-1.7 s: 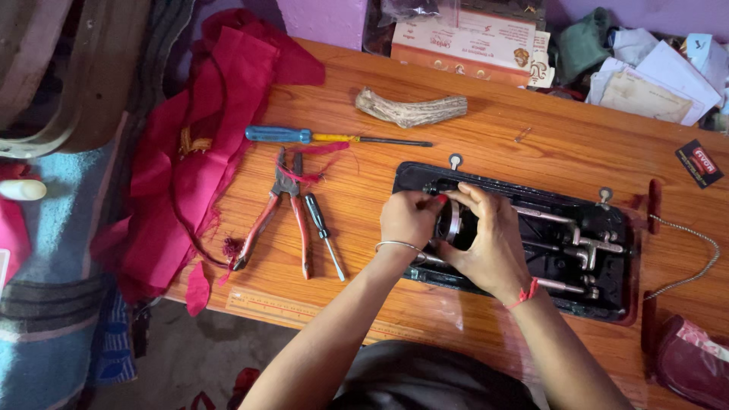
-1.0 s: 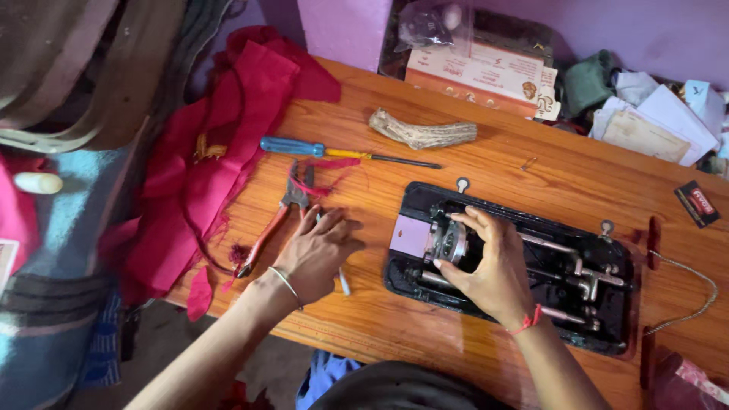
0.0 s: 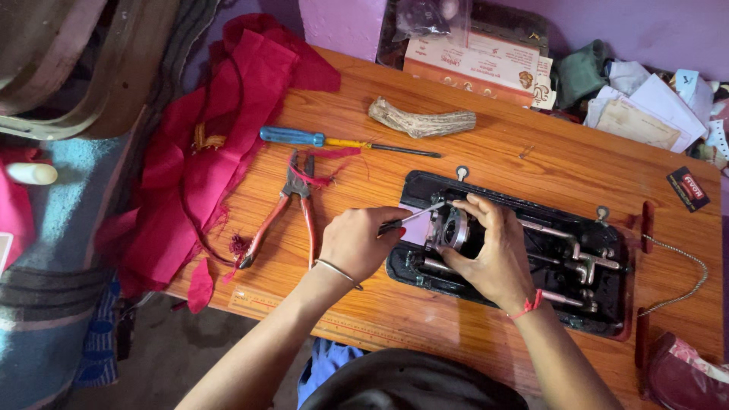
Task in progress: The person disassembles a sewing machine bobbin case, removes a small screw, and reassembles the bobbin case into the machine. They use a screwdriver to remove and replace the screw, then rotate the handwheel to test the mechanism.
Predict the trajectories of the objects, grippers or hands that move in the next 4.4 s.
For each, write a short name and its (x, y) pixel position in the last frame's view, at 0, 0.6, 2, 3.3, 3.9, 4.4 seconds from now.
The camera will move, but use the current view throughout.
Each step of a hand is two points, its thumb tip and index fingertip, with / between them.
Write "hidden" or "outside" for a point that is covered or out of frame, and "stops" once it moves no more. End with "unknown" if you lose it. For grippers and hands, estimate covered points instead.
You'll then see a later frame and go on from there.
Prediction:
small black-handled screwdriver: (404, 220) (420, 207) (417, 195) (394, 187) (394, 186) (387, 183)
left hand: (401, 233)/(406, 217) (391, 222)/(414, 204) (398, 204)/(408, 196) (382, 191)/(391, 181) (384, 181)/(388, 175) (382, 191)/(383, 181)
right hand: (442, 250)/(473, 195) (440, 251)/(470, 195) (421, 197)/(413, 194) (407, 197)/(405, 190) (401, 209)/(409, 190) (405, 206)/(414, 188)

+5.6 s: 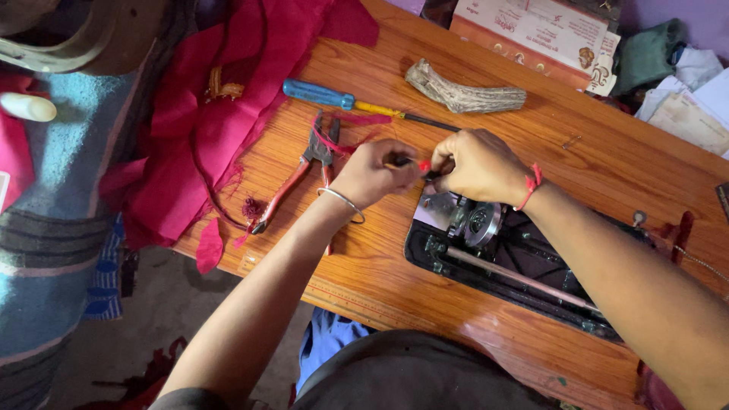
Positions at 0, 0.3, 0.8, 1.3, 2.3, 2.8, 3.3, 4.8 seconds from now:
small black-handled screwdriver: (424, 172) (419, 176) (423, 178) (423, 164) (432, 171) (431, 173) (428, 179) (404, 155)
left hand: (415, 168)/(413, 166) (414, 164)/(405, 176) (410, 178)/(415, 173) (414, 165)/(410, 147) (411, 169)/(412, 148) (405, 174)/(413, 157) (396, 186)/(402, 174) (377, 164)/(384, 149)
right hand: (428, 193)/(434, 173) (427, 194)/(432, 176) (429, 195)/(435, 180) (432, 185)/(427, 173) (440, 183)/(426, 173) (440, 185)/(429, 176) (437, 192)/(435, 186) (480, 173)/(473, 162)

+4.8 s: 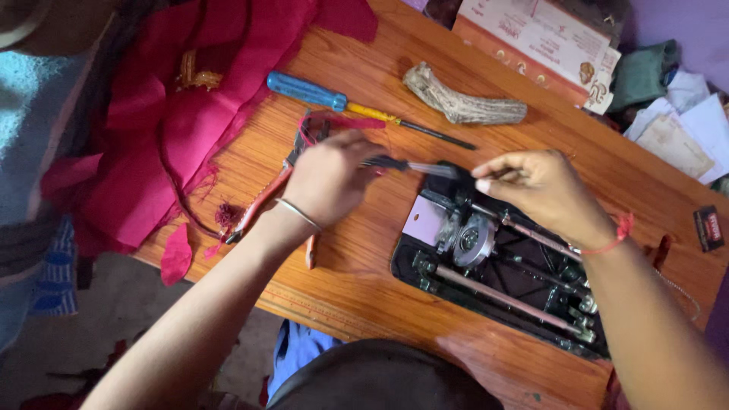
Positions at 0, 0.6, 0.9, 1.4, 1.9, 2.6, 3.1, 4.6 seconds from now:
small black-handled screwdriver: (406, 166) (427, 200) (433, 198) (433, 197) (437, 197) (415, 192) (419, 185) (565, 180)
left hand: (374, 174)/(383, 158) (400, 202)/(410, 188) (410, 196)/(408, 190) (408, 189)/(407, 187) (408, 188)/(412, 180) (412, 175)/(397, 184) (408, 164)/(381, 175) (467, 217)/(471, 212)
right hand: (483, 190)/(475, 176) (510, 208)/(500, 193) (509, 211)/(500, 197) (508, 211)/(499, 198) (499, 205)/(491, 193) (426, 212)/(433, 191) (432, 200)/(428, 181) (562, 190)/(545, 183)

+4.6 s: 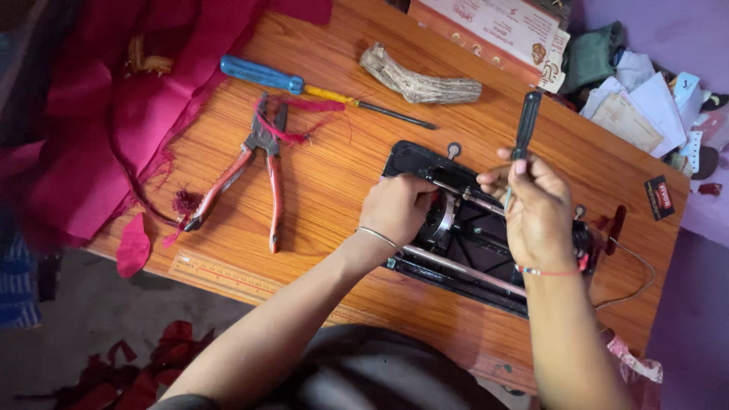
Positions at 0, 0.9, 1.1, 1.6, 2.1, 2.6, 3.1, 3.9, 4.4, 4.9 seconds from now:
small black-handled screwdriver: (519, 150) (498, 172) (496, 174) (495, 185) (504, 184) stops
right hand: (517, 161)/(501, 155) (497, 183)/(482, 177) (494, 183)/(477, 178) (489, 192)/(478, 185) (496, 193)/(495, 188) stops

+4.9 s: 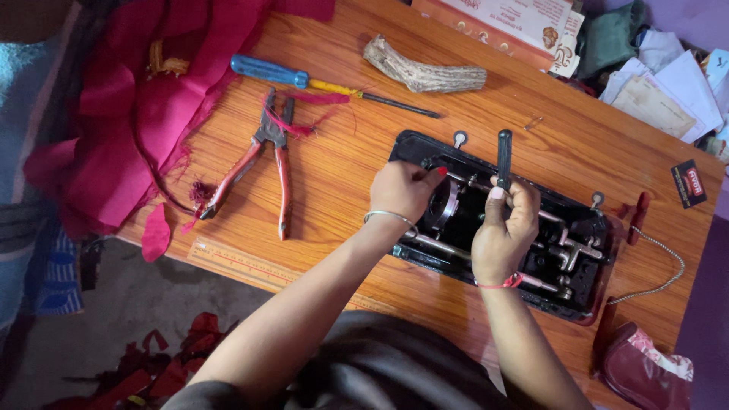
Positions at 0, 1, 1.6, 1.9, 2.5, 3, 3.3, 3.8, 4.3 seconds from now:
small black-handled screwdriver: (503, 178) (504, 176) (505, 178) (469, 171) (381, 173) (390, 167) (394, 168) (394, 168) (389, 160)
left hand: (443, 175)/(429, 183) (443, 176)/(434, 182) (442, 180)/(439, 178) (411, 139)/(414, 151) (339, 149)/(334, 141) (357, 146)/(349, 139) (357, 151)/(352, 140) (362, 148)/(355, 141) (362, 151)/(369, 131)
right hand: (495, 187)/(495, 182) (497, 186)/(497, 182) (496, 187)/(498, 181) (468, 189)/(472, 173) (407, 179)/(398, 176) (417, 185)/(415, 174) (420, 184)/(420, 175) (420, 188)/(417, 178) (390, 164)/(385, 153)

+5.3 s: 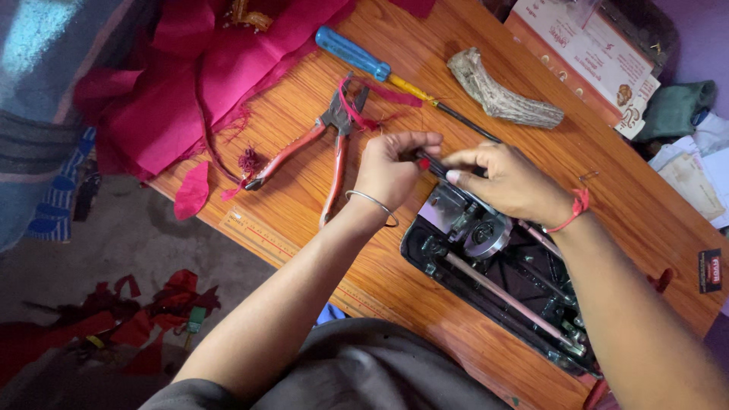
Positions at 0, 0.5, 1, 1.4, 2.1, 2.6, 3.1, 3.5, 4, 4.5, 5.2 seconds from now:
small black-handled screwdriver: (442, 172) (438, 172) (444, 173) (446, 173) (447, 173) (447, 173) (444, 172) (439, 166) (445, 169) (440, 159) (437, 151)
left hand: (426, 161)/(438, 138) (426, 160)/(430, 140) (429, 154)/(421, 147) (433, 161)/(441, 132) (439, 152)/(434, 149) (431, 165)/(444, 139) (439, 155)/(440, 151) (429, 147)/(435, 144) (441, 146)/(450, 143) (433, 148)/(444, 147) (434, 146)/(444, 138)
right hand: (445, 185)/(441, 168) (445, 189)/(442, 169) (445, 189)/(450, 169) (439, 196)/(456, 168) (450, 190)/(455, 169) (454, 179)/(443, 164) (451, 182)/(448, 165) (445, 179)/(444, 177) (436, 180)/(436, 186) (432, 164)/(433, 184) (432, 161)/(443, 143)

